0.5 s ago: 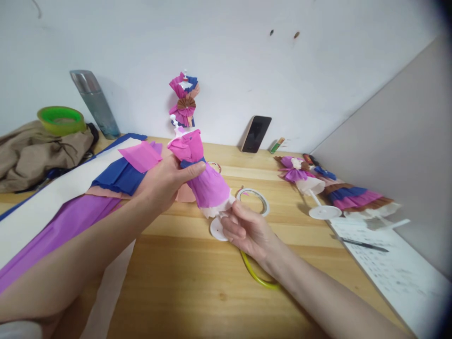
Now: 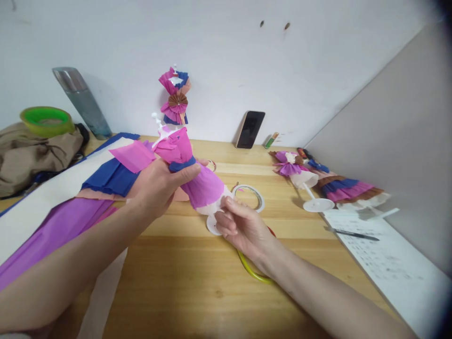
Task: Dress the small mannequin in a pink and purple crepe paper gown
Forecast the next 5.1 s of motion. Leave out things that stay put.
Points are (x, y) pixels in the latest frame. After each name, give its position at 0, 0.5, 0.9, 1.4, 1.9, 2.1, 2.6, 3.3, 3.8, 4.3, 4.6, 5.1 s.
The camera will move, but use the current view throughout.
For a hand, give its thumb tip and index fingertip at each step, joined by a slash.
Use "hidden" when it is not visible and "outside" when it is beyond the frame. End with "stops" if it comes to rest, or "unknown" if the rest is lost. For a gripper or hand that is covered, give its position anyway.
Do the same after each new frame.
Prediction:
small mannequin in pink and purple paper gown: (194, 179) (194, 179) (194, 178) (197, 179) (199, 180) (198, 180) (200, 177) (174, 162) (166, 170) (170, 180) (164, 183) (164, 182)
scissors with yellow and red handles: (250, 259) (250, 259) (250, 259) (250, 259) (250, 259) (250, 259) (250, 259) (250, 259) (240, 246) (244, 245) (252, 247) (258, 236)
cream crepe paper scrap: hidden hidden hidden hidden hidden hidden hidden hidden (217, 216) (217, 216) (213, 225) (210, 268)
right hand: (226, 200)/(234, 212) (221, 200)/(229, 210) (223, 196)/(229, 209) (219, 203)/(228, 215) (212, 207)/(223, 214) (215, 208)/(227, 219) (216, 208)/(227, 220) (214, 207)/(210, 207) (253, 250)/(246, 249) (256, 252)/(239, 232) (261, 260)/(246, 237) (257, 257)/(238, 241)

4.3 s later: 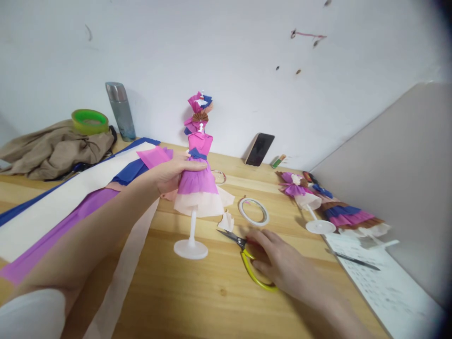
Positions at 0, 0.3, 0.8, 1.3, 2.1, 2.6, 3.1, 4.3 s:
small mannequin in pink and purple paper gown: (197, 182) (193, 183) (192, 183) (196, 190) (189, 154) (184, 159) (216, 192) (238, 227)
scissors with yellow and red handles: (249, 251) (258, 253) (266, 240) (249, 242) (257, 218) (250, 225) (242, 233) hidden
cream crepe paper scrap: (226, 222) (223, 228) (222, 261) (222, 261) (222, 261) (222, 261) (222, 261) hidden
left hand: (209, 168)/(207, 167) (208, 170)/(203, 169) (206, 168)/(203, 167) (212, 177)/(209, 177) (206, 149)/(198, 145) (193, 139)/(188, 142) (229, 175)/(228, 174) (256, 221)/(253, 216)
right hand: (260, 260)/(245, 240) (265, 266)/(252, 244) (264, 257)/(247, 244) (247, 264)/(230, 241) (252, 230)/(240, 217) unknown

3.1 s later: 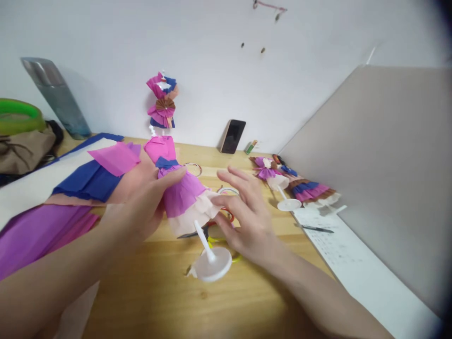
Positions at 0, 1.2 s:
small mannequin in pink and purple paper gown: (181, 193) (206, 232)
left hand: (193, 171)/(194, 169) (226, 219)/(223, 213)
right hand: (220, 208)/(216, 209) (209, 186)/(197, 175)

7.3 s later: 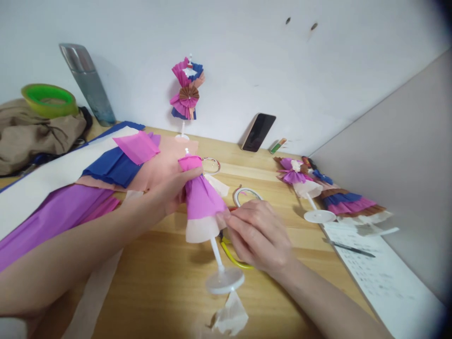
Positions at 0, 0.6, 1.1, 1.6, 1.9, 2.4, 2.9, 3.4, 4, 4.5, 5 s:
small mannequin in pink and purple paper gown: (203, 202) (191, 194) (189, 191) (182, 188) (185, 195) (163, 213) (154, 226) (161, 229) (179, 221) (178, 223) hidden
scissors with yellow and red handles: (229, 245) (229, 245) (229, 245) (231, 233) (236, 225) (244, 250) (241, 268) (241, 278) (240, 269) stops
left hand: (211, 169)/(206, 177) (202, 161)/(205, 169) (201, 158)/(200, 166) (193, 153)/(198, 166) (201, 159)/(203, 175) (178, 179)/(179, 188) (169, 189)/(171, 194) (177, 191)/(177, 197) (202, 188)/(195, 193) (202, 190)/(195, 196) unknown
right hand: (226, 219)/(221, 219) (218, 213)/(213, 198) (206, 227)/(207, 230) (222, 256)/(222, 258) (231, 238)/(209, 232) (240, 239)/(227, 236) (251, 291)/(206, 247) (234, 304)/(235, 283) (228, 290)/(244, 273) (227, 292)/(248, 268) (231, 293)/(251, 271)

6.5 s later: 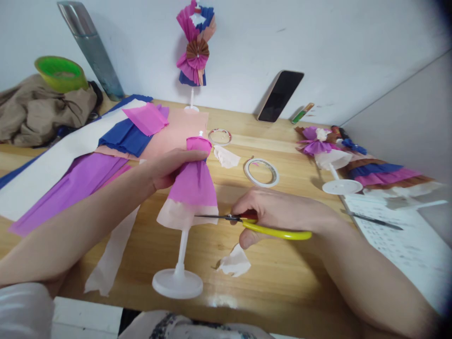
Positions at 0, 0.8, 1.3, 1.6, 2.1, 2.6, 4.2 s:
small mannequin in pink and purple paper gown: (193, 188) (190, 186) (187, 177) (185, 173) (187, 175) (189, 177) (199, 186)
scissors with yellow and red handles: (247, 222) (249, 224) (250, 222) (251, 219) (255, 213) (247, 217) (242, 225)
right hand: (233, 248)/(260, 229) (240, 253)/(263, 231) (238, 250)/(263, 225) (240, 249)/(264, 222) (248, 242)/(250, 224) (241, 250)/(248, 231) (240, 262)/(225, 240)

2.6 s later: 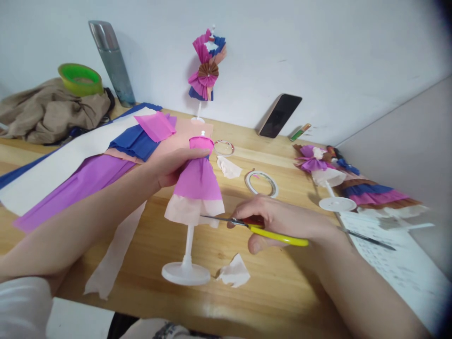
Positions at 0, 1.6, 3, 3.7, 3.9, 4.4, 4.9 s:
small mannequin in pink and purple paper gown: (197, 184) (206, 194) (204, 195) (204, 193) (203, 192) (205, 191) (208, 193)
scissors with yellow and red handles: (251, 226) (246, 234) (247, 235) (248, 239) (249, 239) (246, 230) (242, 231)
left hand: (213, 151)/(212, 157) (224, 163)/(218, 171) (223, 167)/(217, 173) (218, 160)/(212, 167) (217, 158)/(212, 164) (214, 157)/(216, 166) (217, 158)/(219, 167)
right hand: (245, 257)/(250, 240) (245, 268)/(227, 248) (242, 266)/(257, 247) (236, 270)/(255, 246) (236, 268)/(253, 246) (238, 257)/(253, 240) (236, 261)/(234, 244)

